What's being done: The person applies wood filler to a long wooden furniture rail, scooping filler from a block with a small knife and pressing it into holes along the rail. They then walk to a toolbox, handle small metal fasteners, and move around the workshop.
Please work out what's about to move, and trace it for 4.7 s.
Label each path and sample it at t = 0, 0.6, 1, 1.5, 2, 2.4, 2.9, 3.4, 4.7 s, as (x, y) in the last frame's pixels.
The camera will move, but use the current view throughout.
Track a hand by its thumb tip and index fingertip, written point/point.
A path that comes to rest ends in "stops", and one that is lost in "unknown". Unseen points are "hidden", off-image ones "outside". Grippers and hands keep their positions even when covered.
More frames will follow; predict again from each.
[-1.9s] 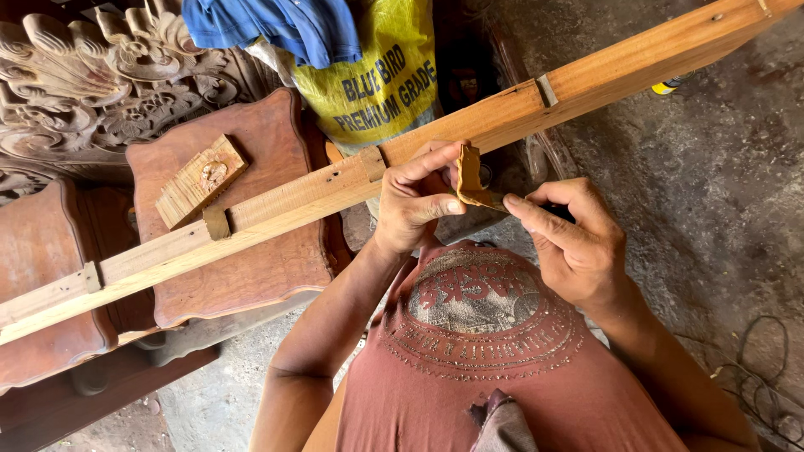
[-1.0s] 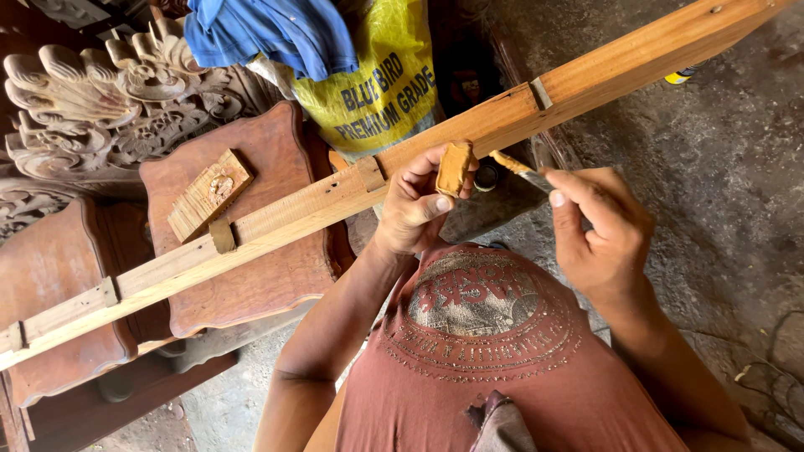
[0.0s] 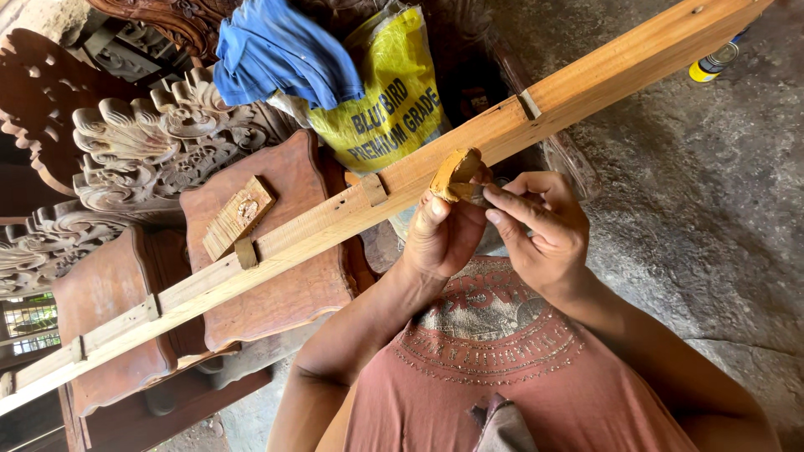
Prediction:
small wooden patch block: (452, 175) (448, 181) (446, 189) (443, 180) (445, 195) (442, 189) (440, 207) (411, 197) (480, 106)
small putty knife: (487, 196) (484, 201) (492, 188) (481, 200) (496, 188) (510, 202) (489, 201) (530, 172) (593, 116)
left hand: (438, 206)/(472, 154) (436, 215)/(471, 165) (433, 222)/(466, 170) (430, 216)/(466, 170) (429, 231)/(465, 183) (435, 229)/(457, 179) (428, 242)/(457, 190) (403, 233)/(416, 185) (487, 135)/(467, 100)
right hand: (488, 211)/(489, 188) (493, 212)/(495, 196) (502, 202)/(503, 185) (493, 211)/(493, 196) (503, 200)/(506, 183) (528, 217)/(525, 196) (508, 211)/(502, 195) (547, 189)/(544, 170) (579, 108)/(574, 102)

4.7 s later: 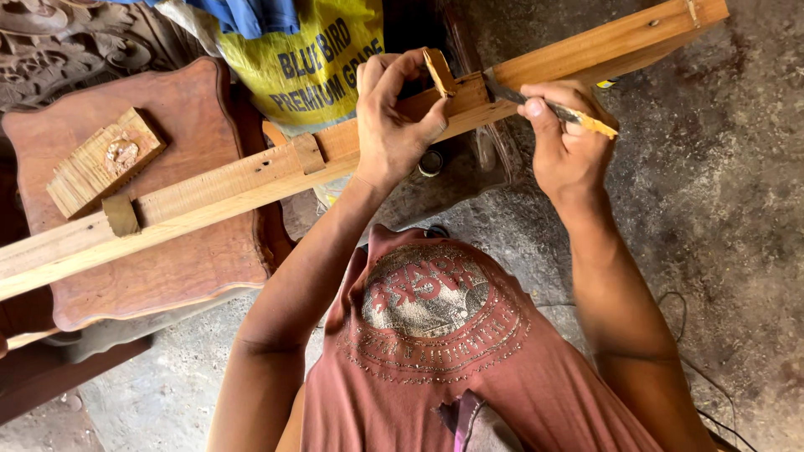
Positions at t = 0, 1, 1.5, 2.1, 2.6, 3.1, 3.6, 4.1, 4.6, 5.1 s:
small wooden patch block: (440, 72) (424, 64) (426, 63) (168, 266) (65, 292) (64, 255) (79, 253) (63, 266) (222, 271) (447, 126)
small putty knife: (553, 109) (556, 91) (609, 70) (335, 88) (153, 114) (183, 129) (199, 138) (160, 106) (512, 136) (548, 96)
left hand: (442, 107)/(426, 61) (428, 93)/(410, 52) (430, 91)/(412, 46) (206, 270)/(123, 263) (95, 295)/(26, 293) (94, 265)/(33, 256) (111, 261)/(45, 253) (92, 271)/(34, 261) (247, 286)/(186, 242) (448, 158)/(424, 101)
right hand: (542, 97)/(537, 90) (537, 81)/(531, 78) (571, 84)/(572, 78) (375, 88)/(346, 85) (176, 100)/(160, 112) (211, 109)/(184, 128) (215, 126)/(198, 132) (176, 96)/(162, 97) (526, 160)/(525, 142) (566, 117)/(568, 88)

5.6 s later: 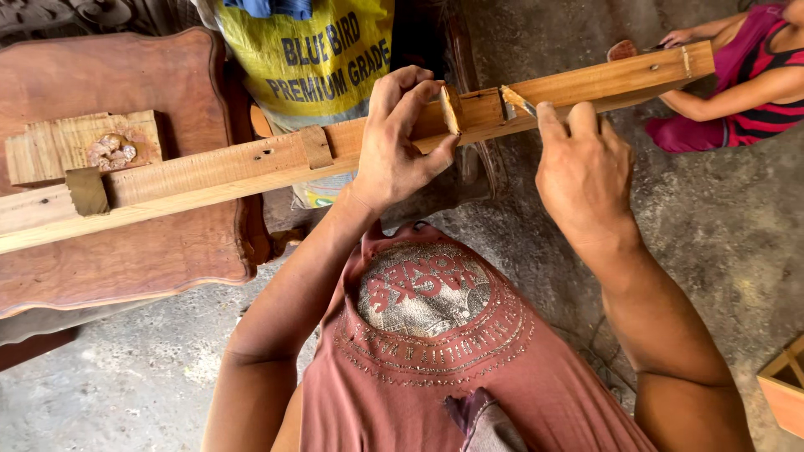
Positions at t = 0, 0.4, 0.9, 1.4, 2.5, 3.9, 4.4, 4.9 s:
small wooden patch block: (450, 109) (456, 116) (460, 120) (454, 124) (447, 120) (448, 121) (459, 116) (481, 91)
small putty knife: (528, 107) (528, 109) (529, 112) (525, 121) (532, 161) (526, 110) (580, 71) (535, 46)
left hand: (450, 141)/(437, 87) (454, 149)/(444, 91) (456, 152)/(447, 95) (451, 156)/(443, 99) (442, 151)/(434, 98) (444, 153)/(435, 99) (453, 144)/(451, 88) (477, 117)/(482, 64)
right hand: (552, 134)/(545, 104) (545, 145)/(541, 110) (548, 157)/(542, 119) (543, 163)/(539, 129) (532, 189)/(536, 157) (529, 155)/(537, 116) (585, 120)/(591, 85) (550, 84)/(547, 54)

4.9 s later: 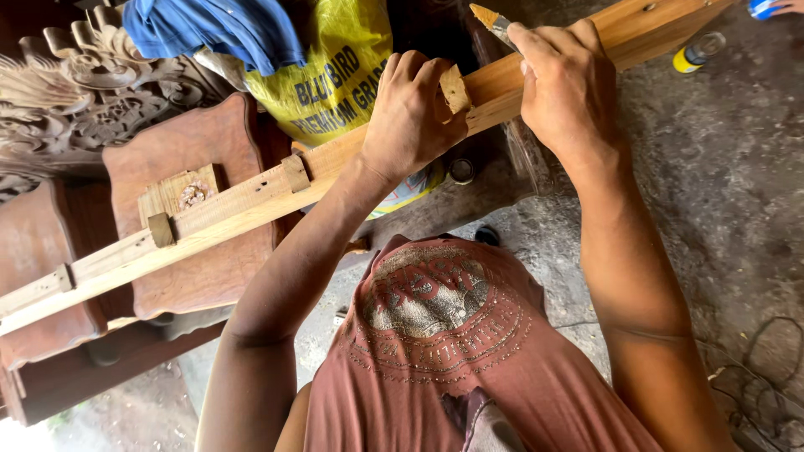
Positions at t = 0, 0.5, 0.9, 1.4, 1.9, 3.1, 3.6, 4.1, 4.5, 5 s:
small wooden patch block: (452, 89) (453, 95) (452, 89) (471, 77) (476, 84) (465, 88) stops
small putty knife: (502, 28) (494, 32) (547, 23) (485, 53) (481, 63) (578, 27) (539, 50) (524, 48) (534, 64) (513, 72)
left hand: (458, 115)/(447, 62) (453, 121)/(441, 81) (448, 137)/(413, 60) (441, 132)/(395, 96) (455, 131)/(414, 98) (459, 139)/(446, 76) (455, 126)/(471, 81) (451, 132)/(440, 61) (464, 126)/(416, 58) (472, 101)/(438, 32)
right hand: (534, 62)/(517, 32) (522, 68)/(509, 37) (553, 45)/(547, 18) (495, 93)/(480, 45) (498, 100)/(477, 57) (549, 85)/(563, 19) (527, 92)/(534, 40) (515, 89)/(523, 35) (567, 72)/(554, 62) (546, 68)/(519, 67)

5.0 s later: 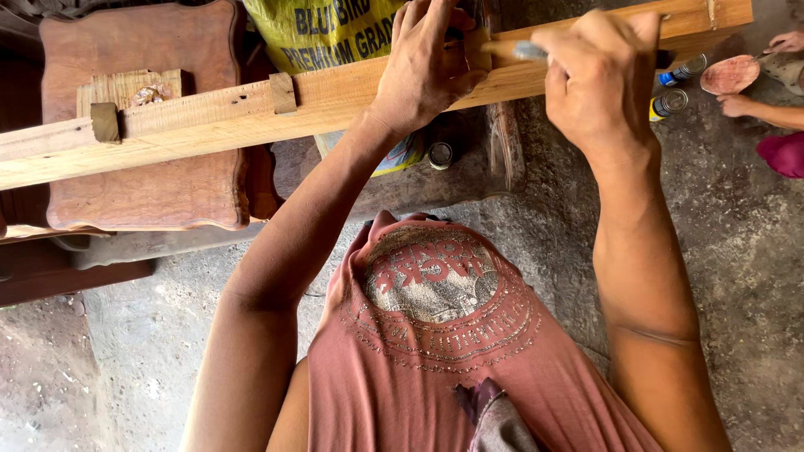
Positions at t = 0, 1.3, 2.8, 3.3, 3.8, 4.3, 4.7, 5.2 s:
small wooden patch block: (477, 50) (479, 49) (479, 49) (523, 58) (520, 64) (494, 49) (486, 48) (486, 46)
small putty knife: (528, 50) (560, 66) (466, 118) (477, 84) (473, 125) (513, 144) (572, 80) (511, 61)
left hand: (476, 75)/outside (295, 139)/(278, 142) (414, 108)/(455, 18) (441, 112)/(529, 48) (445, 119)/(521, 45) (489, 61)/(480, 10) (469, 72)/(472, 45) (456, 80)/(458, 61)
right hand: (560, 55)/(535, 46) (576, 103)/(566, 80) (453, 153)/(473, 114) (458, 123)/(486, 86) (453, 169)/(488, 130) (505, 173)/(522, 157) (585, 125)/(588, 97) (540, 106)/(530, 69)

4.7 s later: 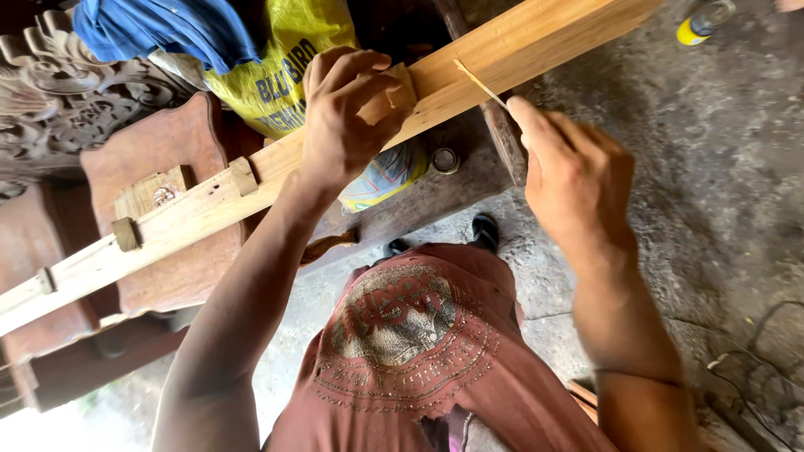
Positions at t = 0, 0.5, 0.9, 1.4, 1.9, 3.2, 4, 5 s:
small wooden patch block: (400, 89) (399, 88) (397, 88) (395, 92) (395, 86) (397, 89) (397, 87) (407, 74)
small putty knife: (492, 94) (431, 90) (444, 112) (431, 94) (454, 80) (462, 119) (435, 126) (424, 144)
left hand: (404, 107)/(395, 84) (396, 116)/(389, 101) (393, 118)/(387, 104) (383, 125)/(381, 111) (392, 119)/(390, 106) (370, 117)/(390, 107) (364, 124)/(386, 104) (245, 214)/(240, 220)
right hand: (521, 132)/(512, 107) (476, 123)/(455, 91) (495, 134)/(465, 106) (474, 127)/(453, 96) (489, 106)/(473, 70) (499, 131)/(474, 111) (456, 134)/(438, 120) (446, 151)/(432, 140)

